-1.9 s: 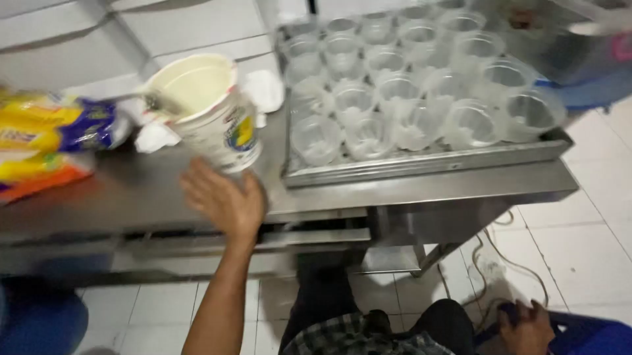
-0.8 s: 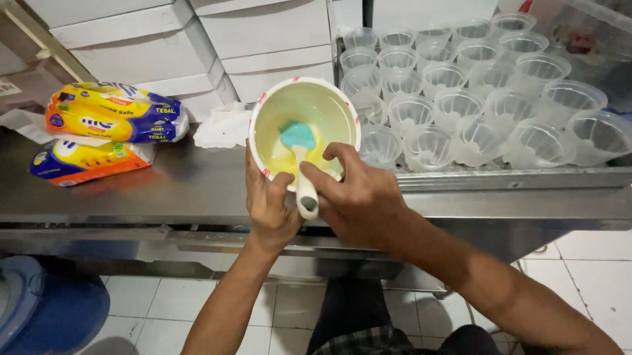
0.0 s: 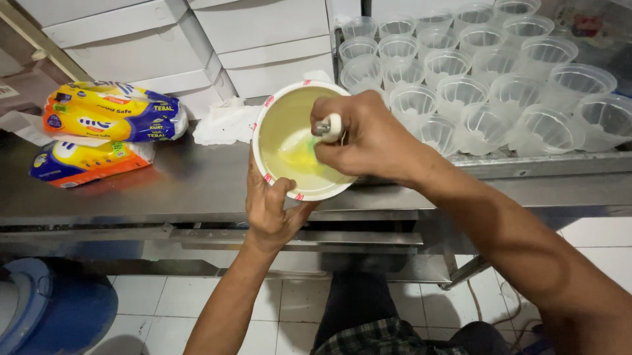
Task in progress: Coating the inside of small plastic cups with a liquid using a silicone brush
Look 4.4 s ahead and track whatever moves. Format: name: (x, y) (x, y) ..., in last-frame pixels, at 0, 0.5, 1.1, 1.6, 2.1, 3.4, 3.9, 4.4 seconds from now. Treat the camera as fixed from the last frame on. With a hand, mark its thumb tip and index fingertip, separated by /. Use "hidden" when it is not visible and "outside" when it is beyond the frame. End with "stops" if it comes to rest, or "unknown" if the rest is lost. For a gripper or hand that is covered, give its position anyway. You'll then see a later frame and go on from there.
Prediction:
white plastic tub with fruit label: (306, 141) (283, 120) (273, 115) (266, 118) (253, 114) stops
silicone brush with blue head and white handle: (324, 136) (391, 71) (432, 54) (425, 87) (454, 99) (537, 160) (516, 197) (522, 155)
small clear plastic cup: (381, 143) (381, 143) (381, 143) (381, 143) (381, 143) (365, 158) (369, 155) (345, 163)
left hand: (324, 187)/(290, 186) (298, 172)/(266, 158) (287, 146)/(246, 143) (277, 140)/(237, 140) (284, 152)/(235, 140) (384, 179)/(347, 132) (390, 188)/(367, 123) (372, 189)/(329, 134)
right hand: (321, 145)/(305, 129) (376, 70)/(381, 66) (428, 49)/(441, 57) (446, 93)/(454, 81) (490, 109)/(498, 102) (603, 191)/(591, 168) (547, 219)/(561, 214) (613, 193)/(589, 173)

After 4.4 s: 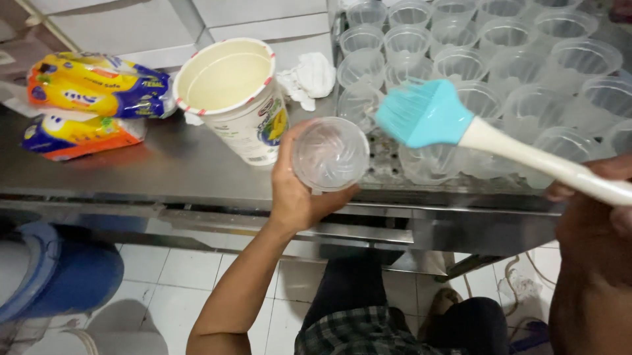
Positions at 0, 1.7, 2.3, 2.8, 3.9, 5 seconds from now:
silicone brush with blue head and white handle: (528, 156) (526, 191) (514, 186) (461, 44) (282, 21) (305, 6)
small clear plastic cup: (330, 155) (375, 132) (393, 156) (257, 142) (249, 143) (259, 134)
left hand: (356, 185)/(314, 122) (392, 173)/(377, 94) (399, 183)/(403, 120) (290, 171)/(241, 109) (277, 167)/(224, 110) (288, 154)/(231, 102)
right hand: (623, 207)/(600, 181) (580, 221)/(594, 208) (576, 196)/(531, 182) (489, 45)/(486, 39) (279, 27)/(273, 8) outside

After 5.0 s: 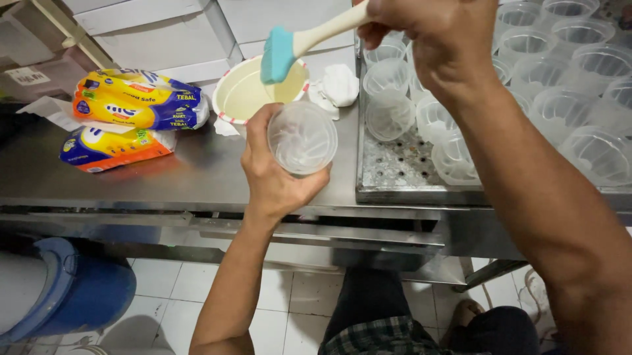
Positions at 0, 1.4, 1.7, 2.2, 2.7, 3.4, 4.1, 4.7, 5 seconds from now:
silicone brush with blue head and white handle: (351, 20) (486, 154) (500, 145) (501, 178) (480, 188) (514, 173) (538, 177) (538, 195) (503, 190)
small clear plastic cup: (302, 139) (356, 151) (362, 156) (379, 160) (386, 155) (387, 147) (391, 159) stops
left hand: (324, 160)/(275, 110) (378, 171)/(341, 118) (376, 182)/(354, 122) (382, 191)/(373, 125) (391, 190)/(378, 126) (401, 175)/(371, 115) (394, 190)/(380, 127) (400, 195)/(390, 130) (397, 190)/(388, 128)
right hand: (366, 7)/(382, 8) (475, 158)/(488, 147) (492, 158)/(496, 139) (531, 181)/(496, 183) (497, 204)/(488, 193) (519, 170)/(532, 163) (545, 200)/(525, 174) (534, 208)/(561, 225) (516, 192)/(503, 187)

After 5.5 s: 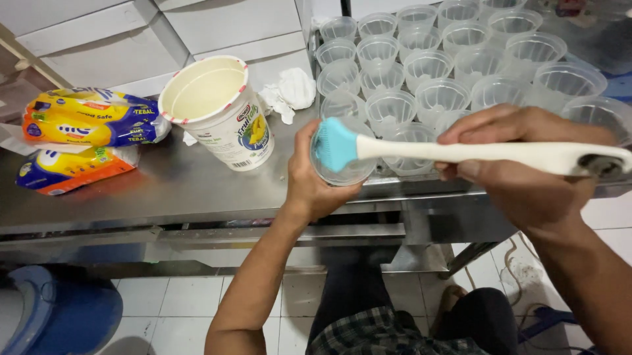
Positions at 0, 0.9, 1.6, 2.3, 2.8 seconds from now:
silicone brush with blue head and white handle: (459, 152) (466, 169) (465, 159) (462, 158) (455, 159)
left hand: (361, 177)/(322, 122) (344, 187)/(334, 128) (343, 191)/(336, 131) (353, 182)/(327, 127) (350, 173)/(325, 129)
right hand: (456, 160)/(468, 146) (481, 175)/(463, 180) (483, 168)/(459, 163) (502, 187)/(472, 153) (484, 182)/(466, 161)

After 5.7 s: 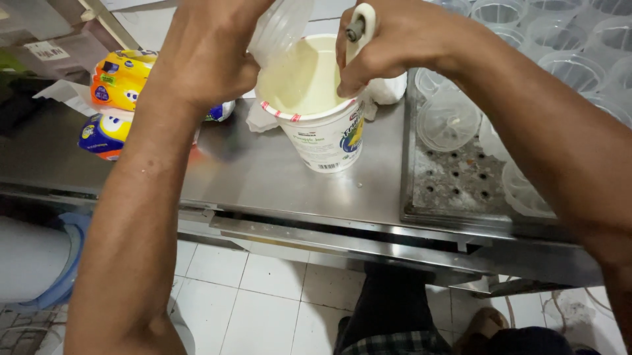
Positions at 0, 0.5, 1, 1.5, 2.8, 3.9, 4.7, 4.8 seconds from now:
silicone brush with blue head and white handle: (357, 35) (394, 30) (486, 49) (523, 73) (516, 51) (544, 50) outside outside
small clear plastic cup: hidden (252, 29) (252, 43) (269, 45) (468, 184) stops
small clear plastic cup: (447, 120) (447, 120) (447, 120) (447, 120) (463, 117) (441, 117) (442, 129) (446, 129)
right hand: (347, 91)/(341, 74) outside (534, 27)/(510, 32) (570, 62)/(553, 62) (546, 41)/(517, 36) (546, 67)/(533, 28) outside outside

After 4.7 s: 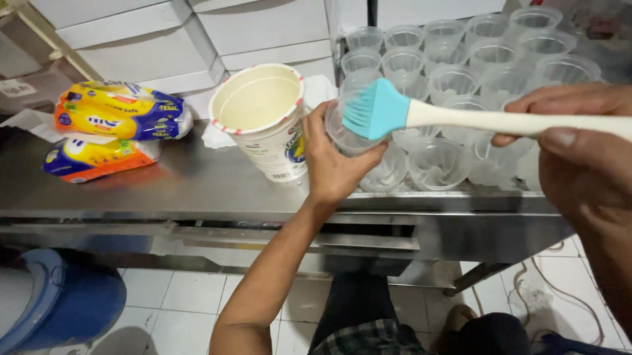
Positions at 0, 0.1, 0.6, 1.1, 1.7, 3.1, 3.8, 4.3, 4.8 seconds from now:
silicone brush with blue head and white handle: (494, 121) (506, 134) (511, 139) (504, 166) (542, 146) (517, 158) (536, 151) (537, 151) (545, 166)
small clear plastic cup: (354, 125) (354, 125) (371, 138) (379, 151) (375, 143) (392, 156) (379, 150) (384, 152) (394, 162)
left hand: (381, 147)/(332, 104) (384, 147)/(333, 103) (388, 163)/(354, 108) (382, 177)/(377, 115) (396, 164)/(368, 109) (397, 168)/(387, 121) (394, 178)/(371, 115) (400, 178)/(373, 114) (409, 186)/(383, 122)
right hand: (554, 137)/(539, 115) (556, 158)/(546, 127) (529, 155)/(524, 134) (521, 177)/(505, 172) (560, 164)/(532, 152) (505, 161)/(488, 170) (576, 173)/(544, 161) (602, 168)/(553, 164) (629, 175)/(595, 175)

